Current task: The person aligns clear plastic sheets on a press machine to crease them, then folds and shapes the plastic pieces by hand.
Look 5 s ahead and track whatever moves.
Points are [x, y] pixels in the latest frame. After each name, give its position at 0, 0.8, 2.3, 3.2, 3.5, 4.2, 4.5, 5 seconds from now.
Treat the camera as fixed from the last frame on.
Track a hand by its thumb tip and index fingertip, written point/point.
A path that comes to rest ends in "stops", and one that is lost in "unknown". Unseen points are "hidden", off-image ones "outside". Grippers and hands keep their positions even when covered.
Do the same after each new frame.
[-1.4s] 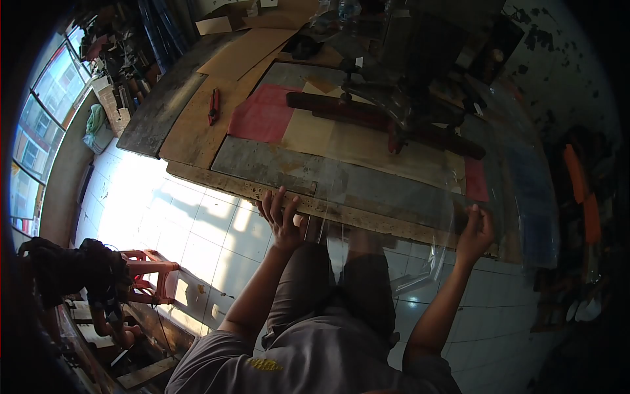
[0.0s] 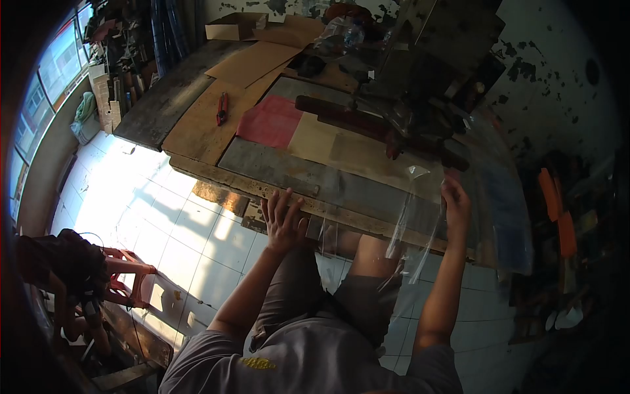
clear plastic sheet: [382, 231] [435, 236] [427, 250] [459, 243] [494, 223] [492, 233] [495, 276] [458, 299]
left hand: [304, 217]/[300, 199] [369, 218]/[363, 178] [362, 217]/[371, 202] [376, 241]/[362, 205] [411, 311]/[425, 266] [414, 289]/[419, 251] [418, 296]/[436, 295] [402, 288]/[425, 283]
right hand: [444, 187]/[445, 180] [505, 264]/[509, 250] [497, 278]/[504, 259] [527, 286]/[531, 276] [537, 304]/[544, 293] [514, 312]/[532, 297] [507, 326]/[533, 323] [511, 307]/[523, 300]

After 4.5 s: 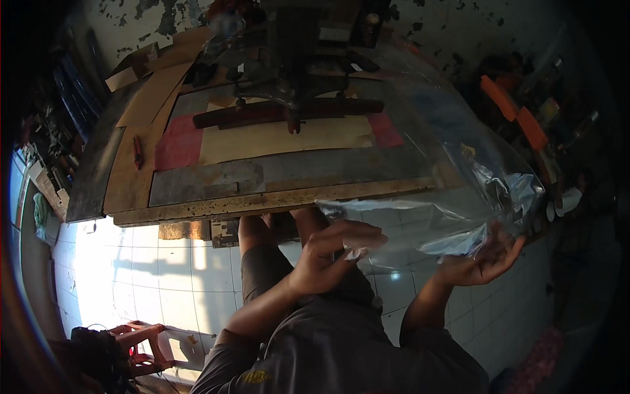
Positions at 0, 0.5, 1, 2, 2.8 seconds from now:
clear plastic sheet: [445, 202] [407, 244] [383, 236] [368, 244] [359, 250]
left hand: [363, 255]/[381, 247] [318, 258]/[351, 242] [290, 217]/[306, 203] [276, 250]/[290, 248] [275, 232]/[285, 263]
right hand: [487, 251]/[521, 237] [486, 227]/[498, 214] [474, 229]/[482, 223] [449, 243]/[459, 233] [428, 254]/[439, 230]

